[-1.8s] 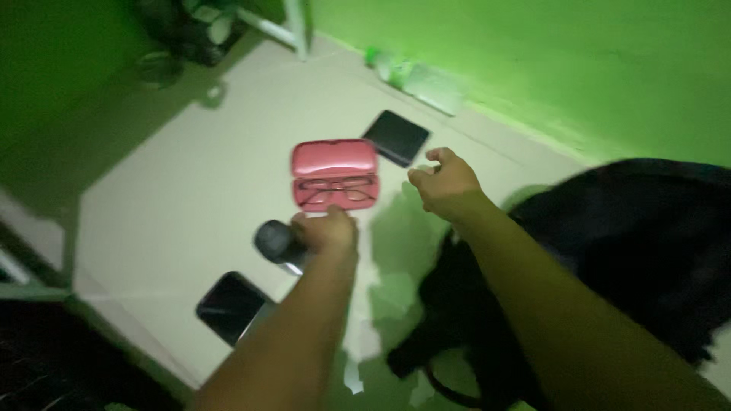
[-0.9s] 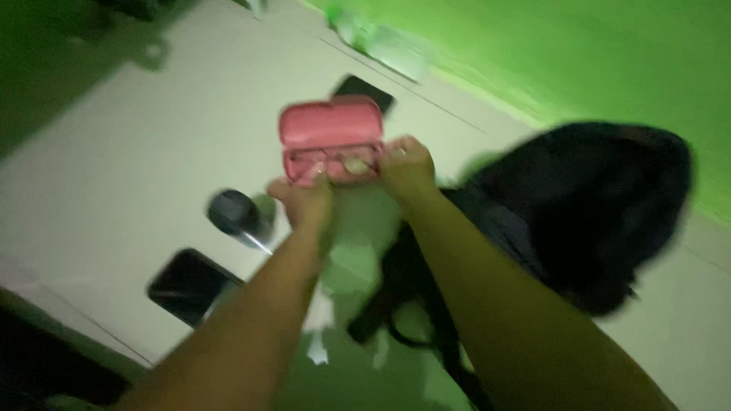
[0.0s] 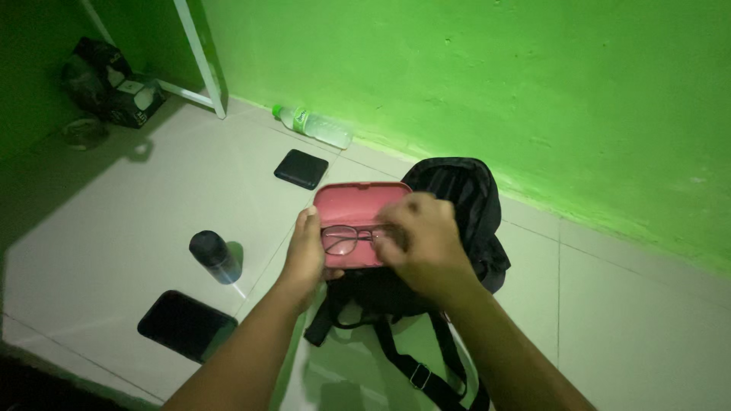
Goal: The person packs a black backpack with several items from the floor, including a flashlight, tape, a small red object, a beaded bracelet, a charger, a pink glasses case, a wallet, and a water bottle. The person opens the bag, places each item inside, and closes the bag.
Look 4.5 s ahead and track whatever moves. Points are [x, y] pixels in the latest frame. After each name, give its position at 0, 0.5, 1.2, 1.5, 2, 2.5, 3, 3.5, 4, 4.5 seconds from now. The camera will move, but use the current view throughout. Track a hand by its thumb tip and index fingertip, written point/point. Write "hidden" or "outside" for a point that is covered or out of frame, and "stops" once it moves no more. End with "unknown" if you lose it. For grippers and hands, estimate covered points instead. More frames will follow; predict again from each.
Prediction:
pink glasses case: [361, 225] [368, 228] [372, 227] [373, 230] [375, 235] [383, 242] [400, 252] [410, 258] [413, 255] [425, 243]
thin-framed eyeglasses: [363, 237] [404, 202] [375, 241] [375, 247] hidden hidden hidden hidden hidden hidden
left hand: [313, 210]/[329, 214] [320, 211]/[336, 216] [325, 212]/[339, 217] [323, 211]/[340, 216] [339, 215]/[345, 213] [356, 241]/[342, 210] [350, 237]/[330, 224] [344, 275]/[332, 246] [352, 268]/[339, 245] [324, 238]/[321, 246]
right hand: [384, 247]/[387, 220] [410, 202]/[409, 201] [378, 236]/[379, 233] [405, 198]/[411, 182] [414, 220]/[412, 221] [407, 234]/[403, 249] [426, 246]/[419, 256] [427, 249]/[428, 252] [412, 252]/[426, 262] [376, 240]/[397, 240]

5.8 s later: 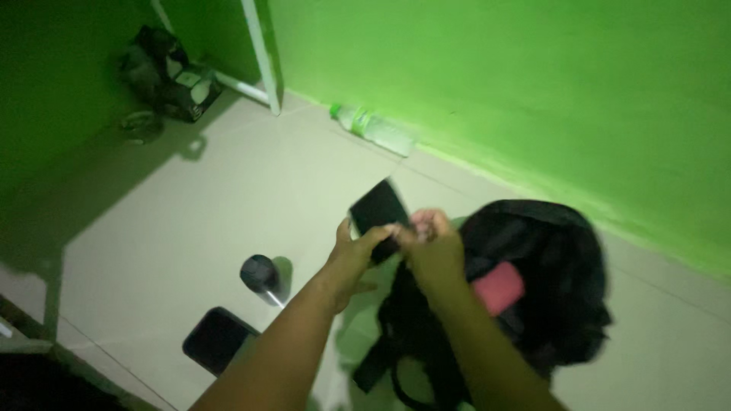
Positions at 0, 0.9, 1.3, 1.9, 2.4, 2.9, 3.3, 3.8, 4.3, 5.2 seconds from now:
pink glasses case: [497, 289] [497, 289] [497, 289] [497, 289] [497, 289] [497, 289] [497, 289] [497, 289] [497, 289] [496, 304]
black wallet: [380, 217] [471, 289] [478, 289] [466, 283] [475, 268] [479, 281] [484, 354] hidden hidden hidden
black backpack: [503, 291] [503, 291] [503, 291] [503, 291] [503, 291] [503, 291] [503, 291] [497, 298] [503, 307] [508, 305]
left hand: [385, 231]/[350, 226] [454, 273]/[438, 294] [449, 250]/[415, 239] [426, 227]/[416, 260] [461, 272]/[445, 249] [438, 246]/[483, 264] [463, 280]/[435, 291] [411, 305]/[395, 271] [416, 310]/[415, 264] [410, 305]/[405, 272]
right hand: [395, 232]/[408, 225] [463, 289]/[473, 260] [489, 284]/[494, 260] [490, 282]/[489, 262] [499, 270]/[482, 250] [492, 290]/[486, 262] [488, 342]/[477, 329] [523, 336]/[523, 322] [506, 342]/[500, 330] [498, 325]/[498, 308]

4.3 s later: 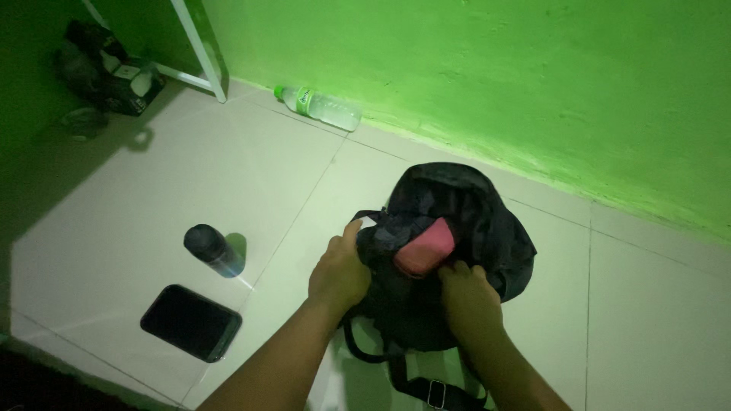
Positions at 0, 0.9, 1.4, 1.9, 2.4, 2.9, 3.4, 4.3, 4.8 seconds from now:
blue spray can with black cap: [214, 251] [214, 251] [214, 251] [220, 248] [332, 237] [365, 238] [351, 228] [419, 273] [395, 245]
left hand: [363, 266]/[360, 225] [359, 263]/[354, 235] [350, 243]/[350, 232] [248, 250]/[230, 223] [333, 194]/[328, 177] [342, 254]/[343, 224] [326, 223]/[326, 203] [366, 270]/[365, 247] [361, 263]/[368, 237]
right hand: [449, 286]/[444, 277] [443, 274]/[444, 259] [382, 246]/[391, 240] [300, 269]/[307, 258] [358, 271]/[363, 240] [415, 214]/[404, 220] [397, 231]/[400, 224] [424, 267]/[410, 279] [397, 227]/[391, 237]

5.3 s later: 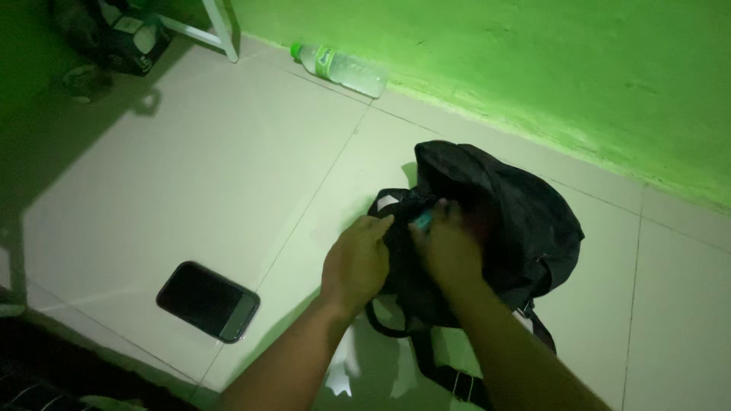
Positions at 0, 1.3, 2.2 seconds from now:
black smartphone: [208, 301] [249, 241] [377, 263]
left hand: [379, 243]/[391, 219] [287, 231]/[227, 219] [369, 277]/[364, 239]
right hand: [411, 226]/[443, 199] [279, 231]/[279, 230] [399, 202]/[402, 184]

